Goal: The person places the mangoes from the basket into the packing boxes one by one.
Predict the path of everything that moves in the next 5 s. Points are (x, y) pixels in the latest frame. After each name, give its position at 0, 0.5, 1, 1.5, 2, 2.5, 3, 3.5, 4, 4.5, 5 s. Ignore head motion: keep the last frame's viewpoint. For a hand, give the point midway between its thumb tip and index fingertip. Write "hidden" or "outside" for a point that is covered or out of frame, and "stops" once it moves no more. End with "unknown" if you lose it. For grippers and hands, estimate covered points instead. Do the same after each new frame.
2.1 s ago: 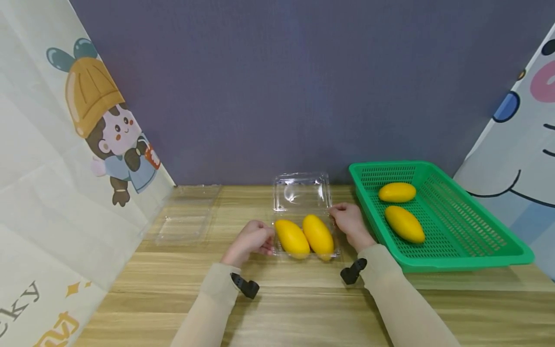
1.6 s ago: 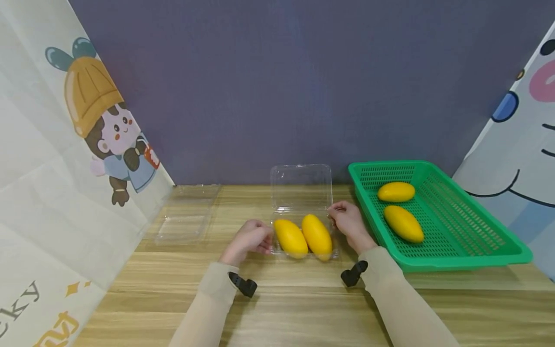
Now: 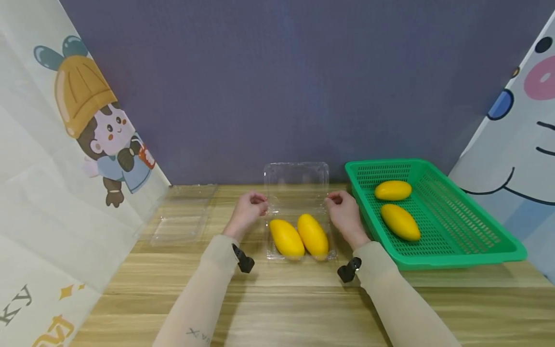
left hand: (269, 203) (266, 192) (266, 189) (265, 199) (266, 211) (266, 224) (265, 228) (267, 241) stops
right hand: (331, 199) (332, 190) (335, 185) (336, 198) (333, 214) (332, 226) (332, 230) (332, 236) (329, 241) stops

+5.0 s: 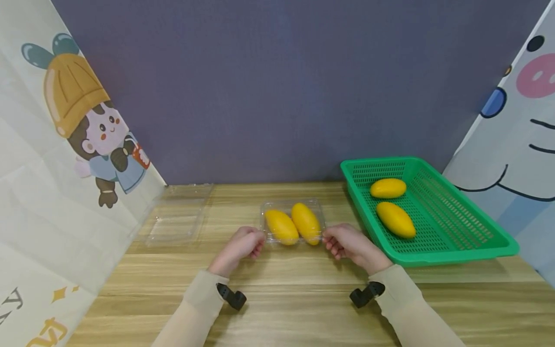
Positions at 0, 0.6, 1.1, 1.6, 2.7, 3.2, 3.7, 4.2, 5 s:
clear plastic clamshell box with two mangoes: (293, 223) (292, 221) (291, 220) (291, 218) (290, 217) (288, 214) (289, 207) (289, 202) (291, 197)
left hand: (265, 244) (264, 243) (262, 237) (288, 227) (298, 226) (280, 224) (248, 216) (217, 206) (145, 216)
right hand: (326, 241) (325, 240) (323, 240) (321, 239) (311, 224) (302, 222) (302, 214) (303, 208) (305, 201)

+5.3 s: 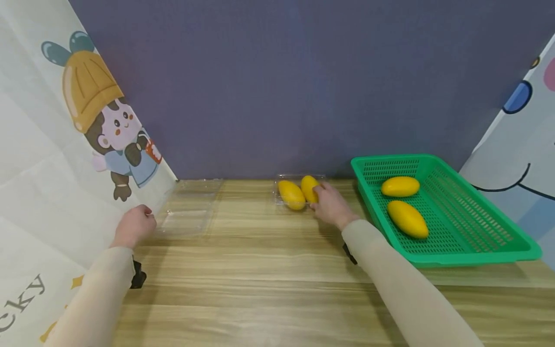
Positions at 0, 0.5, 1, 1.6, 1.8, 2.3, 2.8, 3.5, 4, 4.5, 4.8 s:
clear plastic clamshell box: (189, 208) (189, 208) (192, 208) (200, 211) (203, 212) (211, 213) (218, 215) (228, 223) (231, 226) (235, 230) (237, 235)
left hand: (148, 216) (146, 221) (151, 228) (163, 226) (165, 226) (172, 227) (179, 230) (187, 238) (191, 243) (202, 230) (205, 225)
right hand: (315, 196) (317, 193) (317, 190) (303, 193) (297, 198) (282, 213) (264, 229) (246, 238) (251, 243) (260, 250) (266, 254)

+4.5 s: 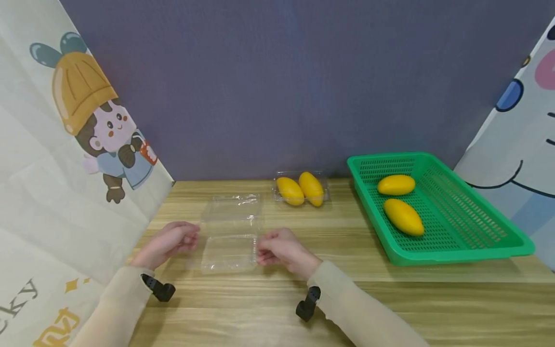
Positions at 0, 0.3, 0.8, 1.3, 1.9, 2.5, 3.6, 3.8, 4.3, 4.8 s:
clear plastic clamshell box: (232, 231) (234, 236) (237, 235) (247, 234) (268, 236) (288, 235) (303, 235) stops
left hand: (199, 232) (202, 227) (207, 228) (216, 225) (238, 226) (258, 227) (271, 254) (273, 256) (276, 262) (276, 259)
right hand: (257, 251) (263, 255) (269, 258) (281, 258) (306, 262) (324, 263) (344, 261) (346, 260) stops

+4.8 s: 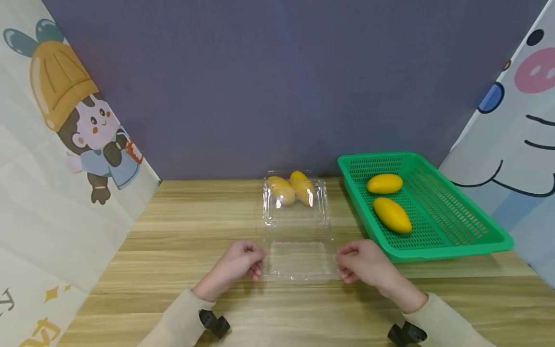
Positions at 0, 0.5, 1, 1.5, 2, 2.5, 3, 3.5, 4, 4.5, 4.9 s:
right hand: (339, 260) (343, 252) (355, 209) (361, 180) (374, 156) (381, 154) (383, 172) (388, 186) (389, 200) (390, 208) (389, 203)

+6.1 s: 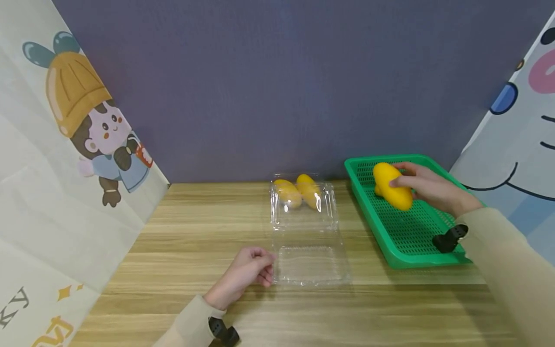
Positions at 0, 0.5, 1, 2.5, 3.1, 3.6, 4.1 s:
yellow mango: (393, 187) (384, 182) (368, 189) (316, 239) (305, 256) (299, 260) (295, 261)
right hand: (394, 173) (385, 168) (366, 176) (313, 228) (299, 249) (291, 253) (288, 255)

